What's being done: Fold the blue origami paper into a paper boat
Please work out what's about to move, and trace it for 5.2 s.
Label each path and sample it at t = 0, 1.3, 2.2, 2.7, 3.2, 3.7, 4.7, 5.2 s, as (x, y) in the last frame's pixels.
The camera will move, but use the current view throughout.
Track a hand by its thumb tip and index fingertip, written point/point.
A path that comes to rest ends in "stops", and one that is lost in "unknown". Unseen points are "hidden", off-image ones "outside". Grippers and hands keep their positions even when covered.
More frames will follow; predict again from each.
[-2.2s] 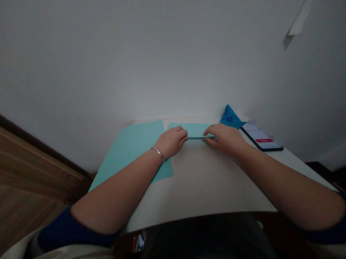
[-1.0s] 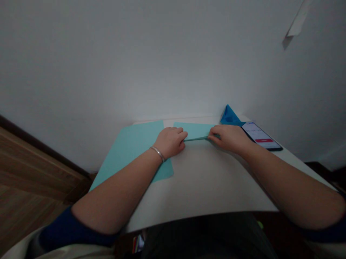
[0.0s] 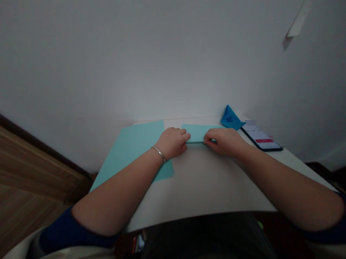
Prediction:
light blue folded origami paper: (198, 134) (199, 132) (198, 136) (200, 136) (208, 144) stops
left hand: (183, 143)/(185, 141) (178, 137)/(177, 139) (184, 138)/(183, 135) (189, 142)/(191, 140) (201, 150)/(199, 144) (198, 142)/(193, 145) (191, 137)/(196, 127) (193, 134)/(199, 129)
right hand: (207, 141)/(208, 143) (213, 141)/(212, 143) (211, 149)/(205, 149) (204, 143)/(204, 141) (203, 138)/(201, 139) (200, 136)/(197, 134) (204, 134)/(200, 125) (204, 132)/(201, 129)

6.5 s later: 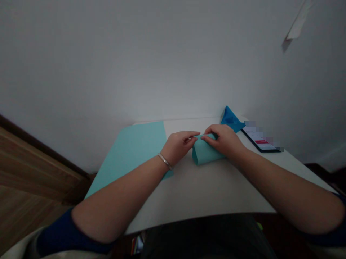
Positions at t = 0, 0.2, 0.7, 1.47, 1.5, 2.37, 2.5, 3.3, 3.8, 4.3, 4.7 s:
light blue folded origami paper: (209, 150) (209, 149) (209, 149) (198, 144) (198, 144) (200, 149) (200, 148) (206, 140) (208, 134) (208, 138) (205, 152)
left hand: (196, 139)/(200, 134) (196, 139)/(201, 135) (196, 139)/(201, 135) (182, 129)/(183, 126) (182, 129)/(183, 127) (185, 131)/(185, 131) (184, 131)/(184, 130) (190, 133)/(184, 132) (189, 133)/(185, 142) (189, 135)/(185, 138) (189, 139)/(190, 139)
right hand: (202, 136)/(205, 136) (203, 136)/(205, 136) (203, 135)/(203, 134) (209, 134)/(203, 130) (209, 134)/(202, 130) (203, 139)/(198, 132) (204, 138)/(199, 133) (211, 129)/(211, 131) (216, 125)/(216, 127) (213, 129)/(214, 132) (206, 142)/(207, 144)

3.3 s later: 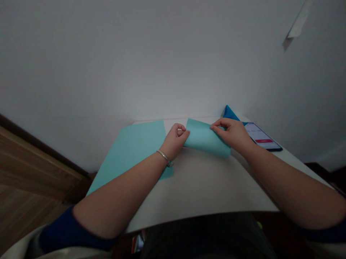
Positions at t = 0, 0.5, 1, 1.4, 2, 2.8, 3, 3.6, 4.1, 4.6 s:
light blue folded origami paper: (207, 138) (209, 133) (208, 137) (205, 151) (202, 149) (201, 147) stops
left hand: (190, 132)/(184, 130) (189, 132)/(186, 140) (189, 133)/(185, 136) (189, 137)/(190, 137) (186, 138)/(190, 139) (183, 140)/(189, 141) (185, 141)/(188, 142) (191, 148)/(188, 142) (194, 152)/(187, 142) (198, 156)/(187, 143)
right hand: (212, 127)/(212, 129) (217, 123)/(216, 125) (214, 128)/(215, 130) (206, 140)/(207, 142) (207, 139)/(205, 139) (209, 137)/(206, 139) (207, 140)/(206, 139) (206, 147)/(207, 139) (203, 150)/(207, 139) (198, 154)/(207, 143)

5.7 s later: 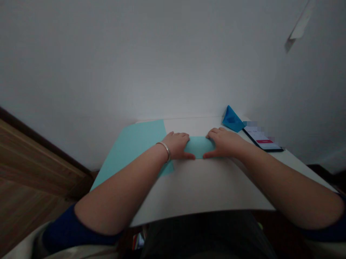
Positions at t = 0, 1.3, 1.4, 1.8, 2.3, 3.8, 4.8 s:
light blue folded origami paper: (199, 147) (198, 140) (197, 140) (197, 135) stops
left hand: (194, 158)/(190, 141) (190, 149)/(193, 143) (191, 148)/(192, 145) (194, 145)/(190, 145) (192, 144)/(190, 146) (186, 137)/(183, 139) (194, 142)/(192, 141)
right hand: (203, 157)/(207, 139) (202, 147)/(200, 141) (201, 150)/(199, 143) (200, 143)/(201, 144) (200, 144)/(200, 144) (212, 138)/(211, 138) (200, 140)/(203, 143)

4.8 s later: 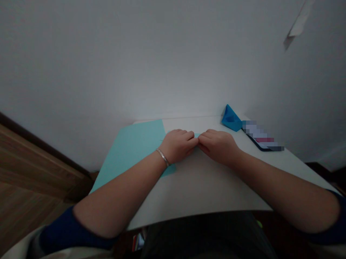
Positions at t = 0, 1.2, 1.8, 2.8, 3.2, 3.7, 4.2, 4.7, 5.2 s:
light blue folded origami paper: (197, 136) (197, 134) (197, 133) (197, 136) (198, 136) (199, 137) (197, 136) (197, 127) (202, 125)
left hand: (193, 145)/(192, 144) (180, 141)/(181, 139) (182, 136)/(180, 132) (191, 144)/(190, 144) (187, 142)/(186, 142) (191, 141)/(189, 140) (180, 127)/(180, 129) (184, 129)/(184, 127) (185, 135)/(186, 136)
right hand: (200, 142)/(202, 146) (212, 137)/(211, 138) (213, 136)/(212, 138) (205, 141)/(203, 141) (213, 138)/(212, 137) (208, 141)/(207, 140) (211, 142)/(209, 142) (208, 145)/(203, 131) (207, 139)/(207, 115)

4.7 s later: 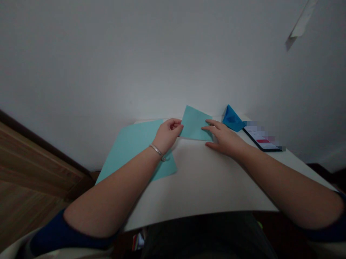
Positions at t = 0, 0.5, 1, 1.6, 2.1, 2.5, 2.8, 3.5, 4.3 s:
light blue folded origami paper: (196, 124) (201, 123) (199, 136) (200, 138) (198, 134) (199, 133) (195, 131) (193, 134) (195, 138)
left hand: (183, 126)/(183, 124) (185, 133)/(185, 134) (185, 146)/(189, 145) (190, 148)/(192, 149) (186, 143)/(188, 145) (189, 141)/(184, 142) (184, 137)/(183, 134) (181, 138)/(190, 132) (190, 154)/(195, 139)
right hand: (208, 143)/(203, 129) (207, 137)/(207, 112) (209, 141)/(204, 140) (212, 143)/(207, 142) (206, 139)/(205, 136) (207, 138)/(207, 134) (211, 140)/(204, 139) (210, 153)/(205, 153) (209, 146)/(206, 148)

